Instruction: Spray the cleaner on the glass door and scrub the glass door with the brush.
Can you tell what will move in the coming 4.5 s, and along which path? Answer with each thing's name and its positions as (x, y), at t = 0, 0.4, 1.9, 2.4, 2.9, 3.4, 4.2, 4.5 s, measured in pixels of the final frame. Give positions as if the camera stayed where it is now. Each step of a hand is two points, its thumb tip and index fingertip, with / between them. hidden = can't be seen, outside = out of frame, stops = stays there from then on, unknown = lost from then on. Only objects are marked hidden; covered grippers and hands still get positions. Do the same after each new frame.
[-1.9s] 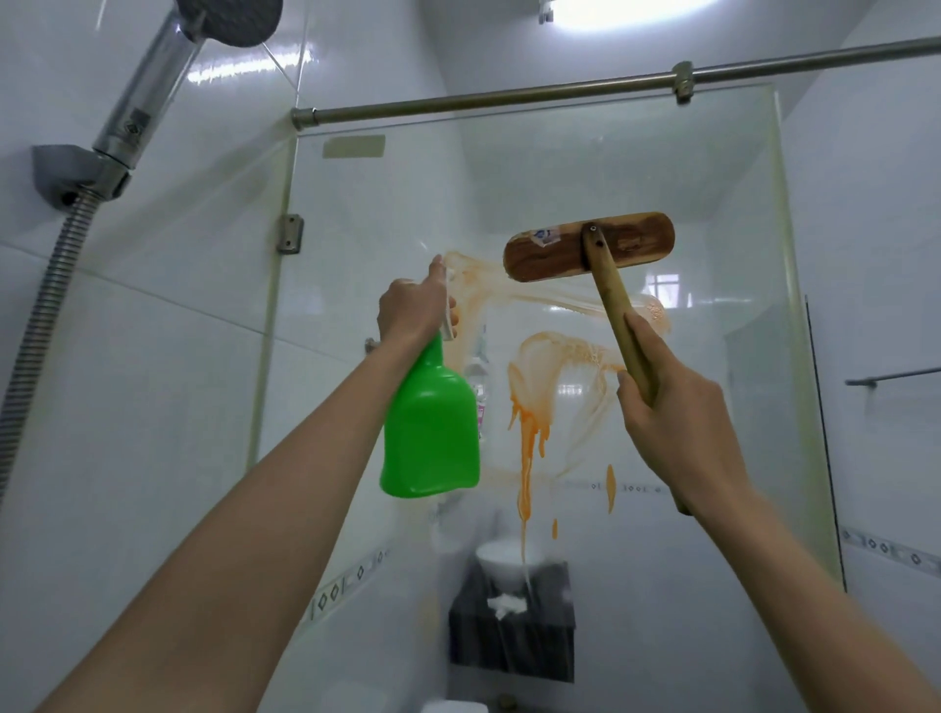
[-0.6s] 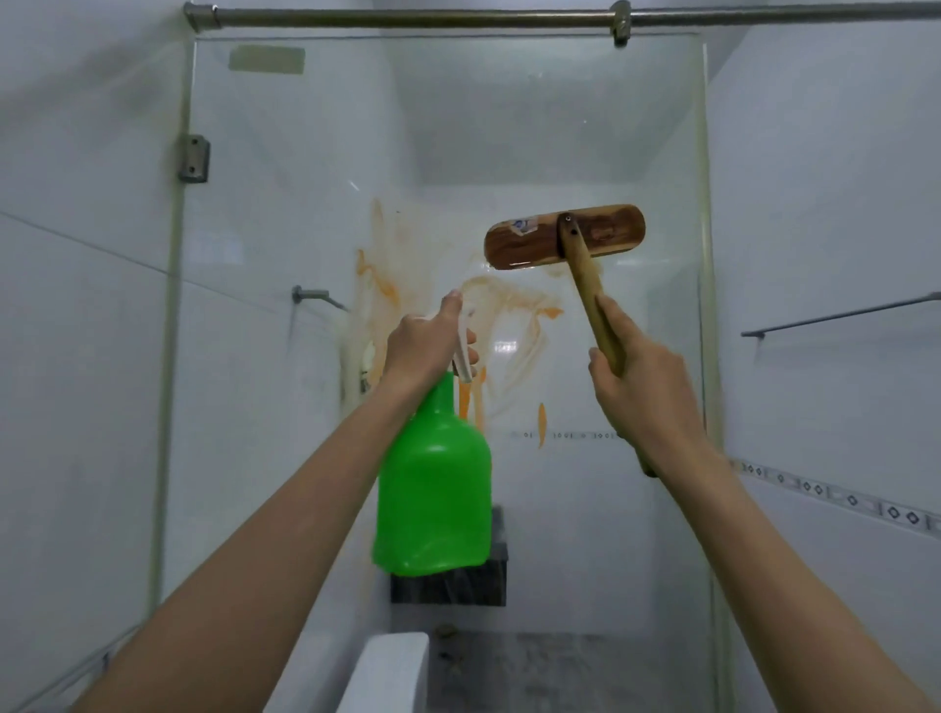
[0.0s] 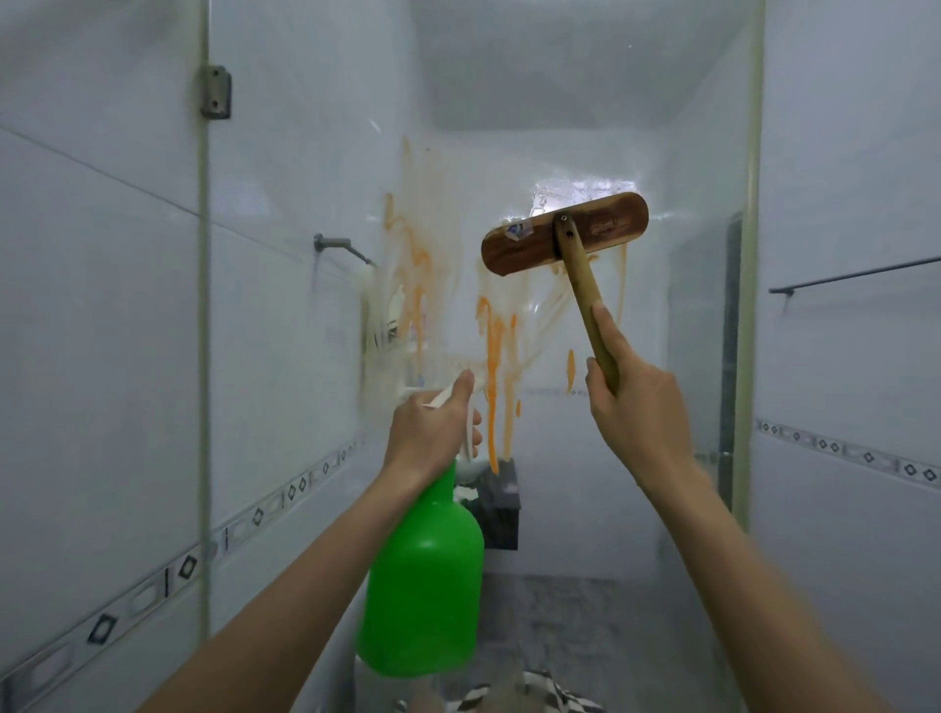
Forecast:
green spray bottle: (425, 563) (427, 607) (424, 467) (421, 461) (385, 475) (303, 487) (226, 476) (190, 483)
wooden scrub brush: (578, 269) (584, 276) (612, 333) (645, 225) (577, 230) (497, 326) (399, 265) (376, 265)
left hand: (467, 368)/(480, 419) (462, 410)/(470, 463) (432, 287)/(450, 313) (417, 279)/(439, 303) (387, 289)/(410, 314) (295, 282)/(323, 312) (216, 272)/(249, 296) (176, 276)/(216, 307)
right hand: (587, 356)/(606, 294) (596, 360)/(613, 299) (602, 431)/(630, 358) (640, 306)/(662, 233) (588, 321)/(604, 249) (506, 414)/(521, 338) (424, 353)/(418, 272) (399, 360)/(399, 284)

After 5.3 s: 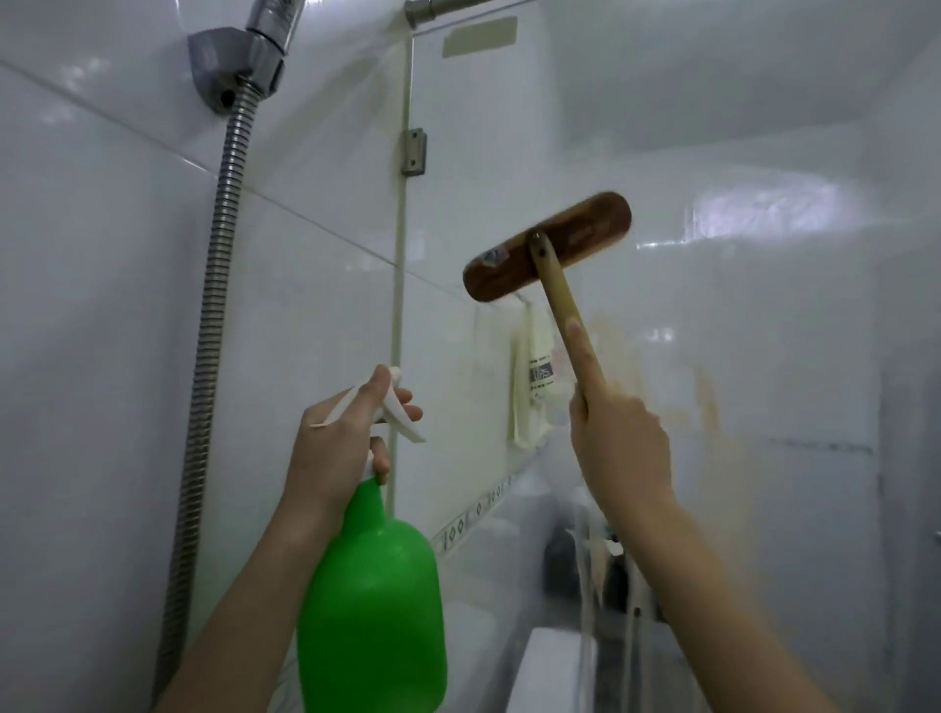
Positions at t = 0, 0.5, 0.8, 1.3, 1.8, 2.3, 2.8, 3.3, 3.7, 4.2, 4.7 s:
green spray bottle: (370, 592) (409, 658) (439, 676) (484, 711) outside outside outside outside outside outside outside
wooden scrub brush: (554, 282) (601, 426) (603, 346) (668, 436) (770, 508) (739, 450) (591, 442) (543, 514) (581, 543) (666, 645) outside
left hand: (380, 363)/(409, 386) (411, 419)/(441, 436) (433, 426)/(462, 438) (473, 438)/(503, 456) (537, 446)/(574, 467) (528, 486)/(560, 507) (443, 529)/(475, 545) (389, 568)/(427, 589) (407, 624)/(446, 635) (474, 653)/(505, 672) (598, 687)/outside
right hand: (582, 399)/(580, 320) (621, 575)/(635, 493) (617, 465)/(635, 392) (683, 575)/(704, 490) (782, 664)/(805, 565) (754, 586)/(776, 500) (632, 566)/(636, 491) (591, 657)/(584, 583) (626, 692)/(632, 613) outside outside

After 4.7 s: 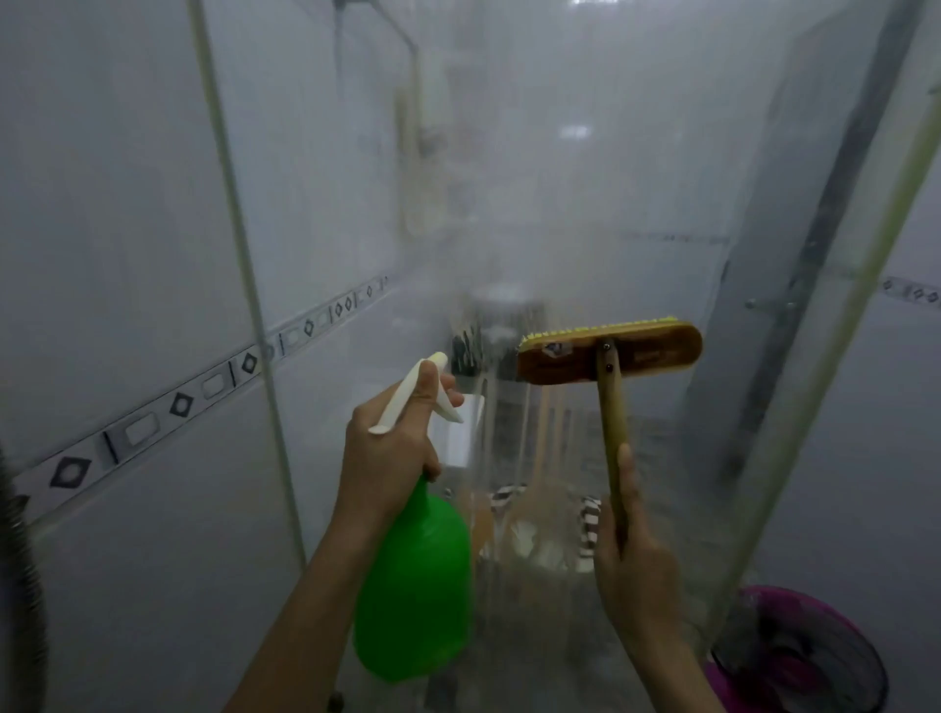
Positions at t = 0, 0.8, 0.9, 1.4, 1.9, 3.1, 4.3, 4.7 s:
green spray bottle: (413, 559) (482, 548) (485, 545) (473, 547) (476, 573) (432, 666) (353, 704) outside
wooden scrub brush: (610, 387) (646, 291) (645, 290) (608, 391) (641, 315) (596, 529) (467, 367) (527, 461)
left hand: (423, 363)/(456, 385) (520, 390)/(524, 435) (519, 386)/(521, 430) (477, 393)/(500, 427) (490, 411)/(511, 436) (434, 490)/(459, 509) (373, 520)/(392, 537) (431, 591)/(439, 605)
right hand: (597, 502)/(629, 440) (625, 408)/(661, 354) (626, 410)/(662, 355) (595, 499)/(624, 445) (624, 429)/(658, 378) (641, 628)/(646, 564) (509, 461)/(518, 410) (563, 552)/(582, 497)

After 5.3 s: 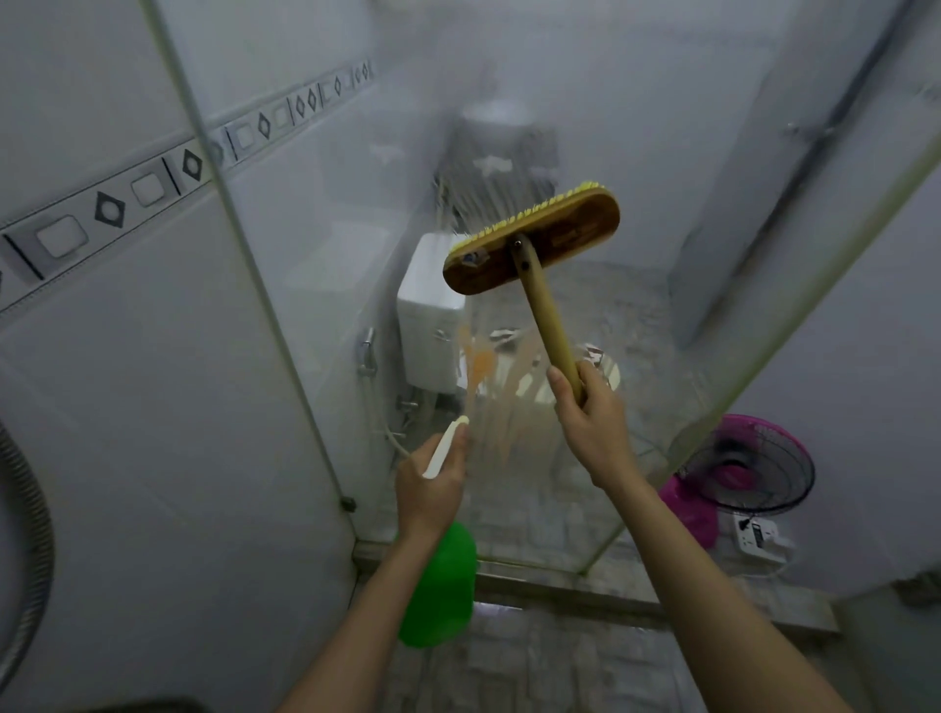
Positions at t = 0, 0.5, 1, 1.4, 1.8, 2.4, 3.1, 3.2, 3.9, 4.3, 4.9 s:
green spray bottle: (438, 562) (452, 577) (465, 568) (448, 547) (435, 552) (422, 572) (400, 567) (397, 570) (382, 607) (398, 614) (431, 594)
wooden scrub brush: (535, 282) (537, 298) (513, 299) (534, 363) (521, 394) (528, 465) (469, 420) (484, 450) (442, 470) (503, 496) (542, 460)
left hand: (463, 428)/(472, 454) (459, 432)/(474, 460) (446, 432)/(453, 440) (429, 428)/(447, 430) (426, 450)/(449, 466) (413, 489)/(435, 501) (392, 490)/(409, 488) (387, 493)/(405, 492) (367, 521)/(390, 535) (390, 529)/(409, 540) (432, 513)/(447, 522)
right hand: (551, 370)/(558, 392) (563, 375)/(567, 402) (554, 384)/(556, 335) (551, 444)/(555, 408) (533, 441)/(544, 413) (532, 501)/(542, 480) (483, 448)/(489, 422) (494, 484)/(502, 463) (462, 498)/(459, 483) (508, 529)/(515, 511) (539, 494)/(555, 477)

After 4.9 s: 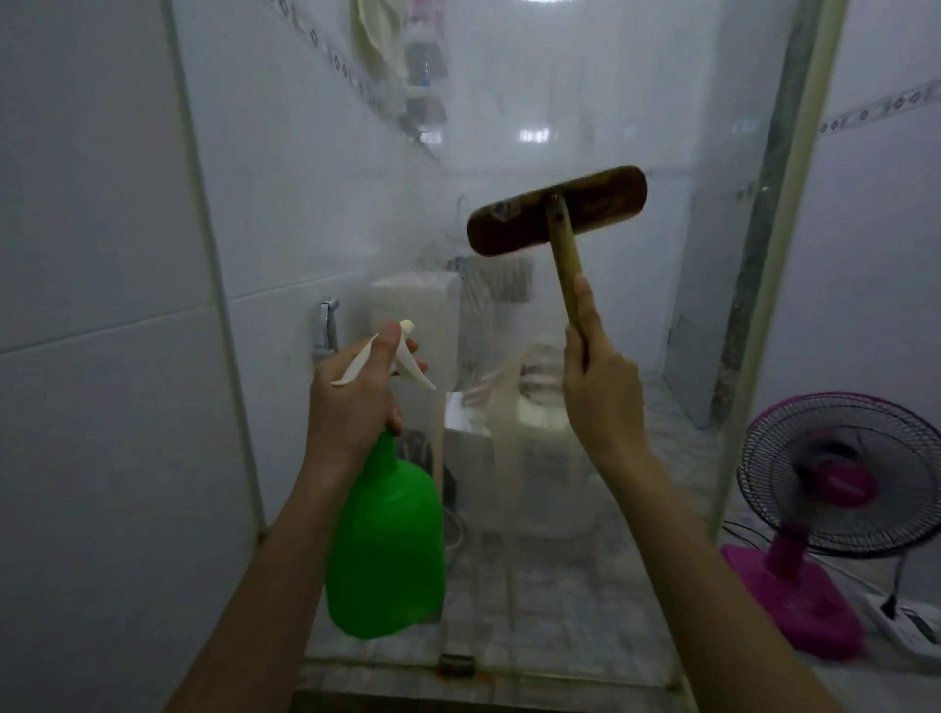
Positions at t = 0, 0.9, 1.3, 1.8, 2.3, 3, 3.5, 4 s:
green spray bottle: (385, 522) (423, 479) (452, 518) (455, 575) (437, 623) (376, 659) (396, 662) (339, 681)
wooden scrub brush: (563, 245) (647, 96) (695, 177) (676, 301) (580, 346) (534, 522) (529, 506) (443, 464)
left hand: (388, 320)/(416, 344) (425, 276)/(455, 308) (472, 337)/(493, 355) (487, 411)/(502, 420) (440, 481)/(459, 484) (367, 491)/(397, 500) (372, 483)/(397, 523) (311, 492)/(347, 508)
right hand: (570, 334)/(590, 280) (650, 176)/(674, 112) (685, 255)/(719, 202) (671, 380)/(700, 334) (581, 426)/(606, 386) (529, 602)/(546, 556) (537, 594)/(548, 540) (464, 526)/(463, 479)

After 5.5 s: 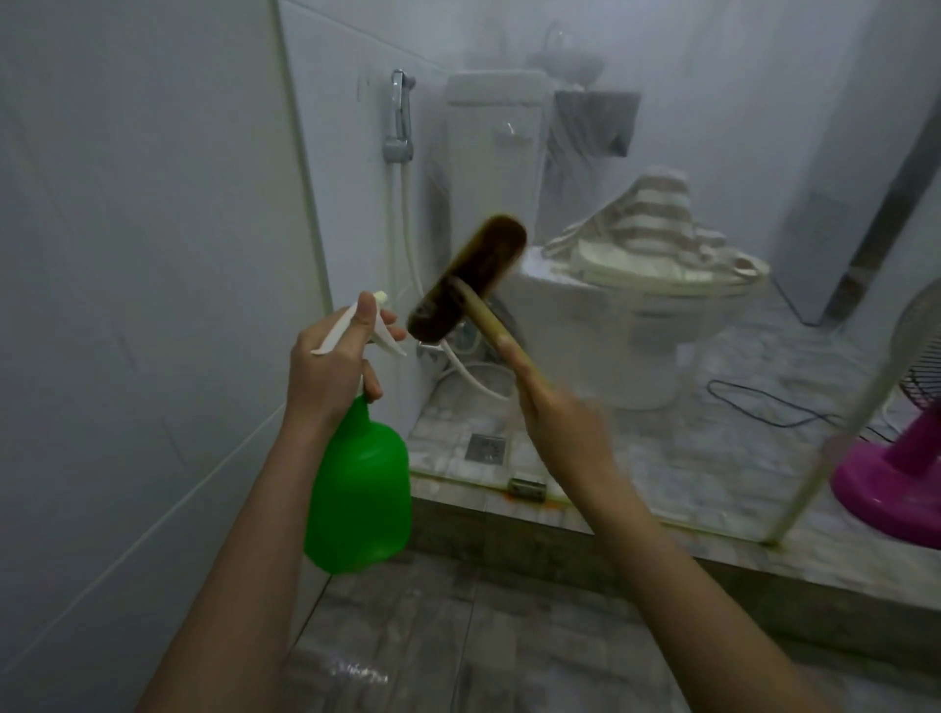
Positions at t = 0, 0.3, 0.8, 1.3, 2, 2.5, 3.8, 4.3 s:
green spray bottle: (359, 470) (356, 460) (418, 450) (465, 488) (521, 609) (527, 622) (435, 636) (402, 629)
wooden scrub brush: (479, 313) (586, 391) (664, 359) (684, 397) (702, 387) (730, 446) (576, 521) (546, 478)
left hand: (363, 289)/(390, 310) (345, 271)/(375, 285) (424, 268)/(453, 287) (497, 313)/(518, 326) (539, 457)/(555, 468) (543, 468)/(561, 485) (429, 486)/(458, 493) (384, 482)/(411, 482)
right hand: (534, 402)/(518, 336) (603, 473)/(612, 407) (652, 450)/(679, 395) (664, 482)/(695, 438) (683, 469)/(716, 432) (711, 527)/(741, 493) (584, 596)/(595, 549) (561, 556)/(565, 506)

